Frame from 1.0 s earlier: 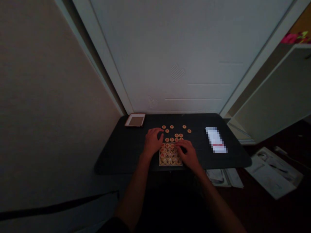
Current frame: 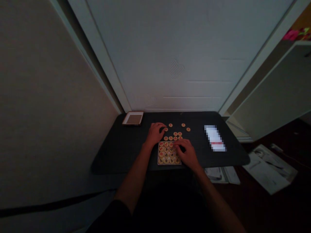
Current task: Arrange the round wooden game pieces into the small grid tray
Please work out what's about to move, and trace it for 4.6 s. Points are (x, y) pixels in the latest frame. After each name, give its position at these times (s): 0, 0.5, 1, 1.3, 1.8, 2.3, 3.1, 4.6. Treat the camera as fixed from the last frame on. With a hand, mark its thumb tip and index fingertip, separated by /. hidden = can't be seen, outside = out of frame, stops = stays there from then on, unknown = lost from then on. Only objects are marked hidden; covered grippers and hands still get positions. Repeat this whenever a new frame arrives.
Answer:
left hand: (165, 130)/(167, 128) (170, 127)/(171, 124) (175, 133)/(176, 129) (175, 134)/(176, 131) (171, 135)/(172, 133) (172, 138)/(173, 137) (172, 134)/(172, 130) (177, 144)/(178, 142)
right hand: (177, 147)/(174, 145) (178, 146)/(174, 145) (182, 143)/(179, 142) (182, 143)/(179, 142) (182, 143)/(179, 142) (182, 143)/(179, 142) (175, 149)/(171, 146) (178, 146)/(178, 144)

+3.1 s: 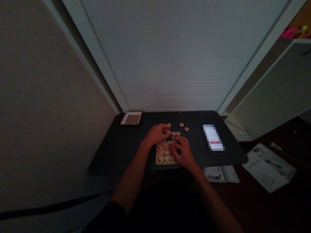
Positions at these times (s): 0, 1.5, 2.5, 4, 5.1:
round wooden game piece: (168, 132) (173, 142) stops
left hand: (170, 133)/(170, 130) (174, 144)/(176, 142) (174, 146)/(177, 140) (172, 145)/(173, 143) (170, 144)/(171, 142)
right hand: (173, 149)/(169, 146) (176, 145)/(176, 143) (175, 146)/(175, 140) (175, 146)/(174, 142) (178, 143)/(177, 140)

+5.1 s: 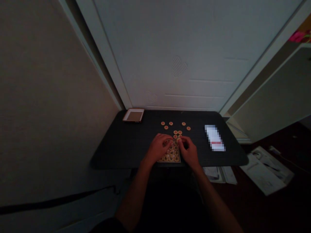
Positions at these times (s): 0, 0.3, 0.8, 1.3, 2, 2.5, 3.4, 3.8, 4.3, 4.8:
round wooden game piece: (184, 124) (184, 124) (184, 124) (184, 124) (184, 124) (184, 124) (184, 123) (171, 134) (171, 141) (174, 145)
left hand: (172, 142)/(173, 140) (173, 144)/(174, 141) (172, 144)/(173, 142) (168, 144)/(169, 141) (170, 127)/(172, 125) (178, 124)/(180, 120) (184, 126)/(186, 123) (173, 137)/(174, 132) (172, 145)/(173, 139) (175, 148)/(178, 142)
right hand: (180, 141)/(179, 138) (177, 142)/(177, 140) (178, 143)/(177, 142) (177, 145)/(176, 140) (184, 141)/(181, 138) (189, 139)/(187, 137) (193, 139)/(191, 137) (192, 139)/(191, 137) (183, 143)/(181, 141) (179, 146)/(177, 145)

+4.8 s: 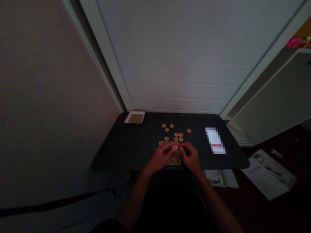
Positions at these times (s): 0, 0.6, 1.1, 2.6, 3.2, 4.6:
left hand: (176, 151)/(178, 145) (178, 154)/(180, 146) (177, 153)/(179, 145) (177, 153)/(178, 146) (175, 149)/(176, 147) (160, 154)/(161, 148)
right hand: (180, 149)/(178, 147) (179, 149)/(178, 150) (180, 148)/(178, 151) (178, 149)/(176, 149) (178, 150)/(176, 147) (172, 157)/(171, 153)

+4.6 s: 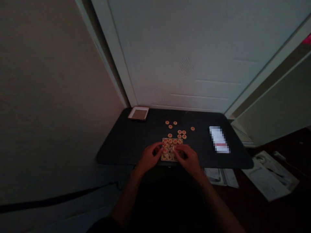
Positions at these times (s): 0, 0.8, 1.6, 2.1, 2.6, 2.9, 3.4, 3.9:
left hand: (163, 149)/(164, 144) (160, 152)/(166, 150) (163, 152)/(165, 150) (163, 149)/(162, 147) (163, 150)/(162, 148) (160, 138)/(161, 137) (168, 119)/(169, 117) (168, 133)/(169, 123)
right hand: (175, 153)/(174, 149) (166, 164)/(163, 158) (190, 141)/(188, 137) (189, 142)/(188, 137) (189, 142)/(188, 138) (187, 140)/(187, 136) (184, 137)/(183, 133) (184, 137)/(182, 131)

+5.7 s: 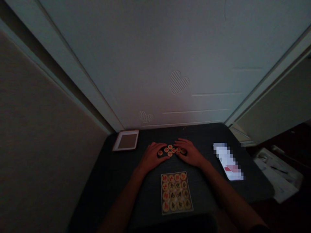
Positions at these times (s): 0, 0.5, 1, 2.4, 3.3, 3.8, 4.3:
round wooden game piece: (183, 151) (184, 151) (184, 151) (174, 150) (175, 151) (175, 151) (175, 154)
left hand: (169, 158)/(168, 146) (170, 157)/(170, 147) (162, 158)/(163, 149) (175, 152)/(173, 151) (174, 154)/(173, 149) (175, 154)/(174, 149) (177, 159)/(176, 152)
right hand: (178, 154)/(174, 145) (184, 155)/(182, 145) (187, 157)/(186, 152) (175, 157)/(173, 151) (175, 155)/(173, 148) (177, 153)/(175, 149) (176, 154)/(177, 153)

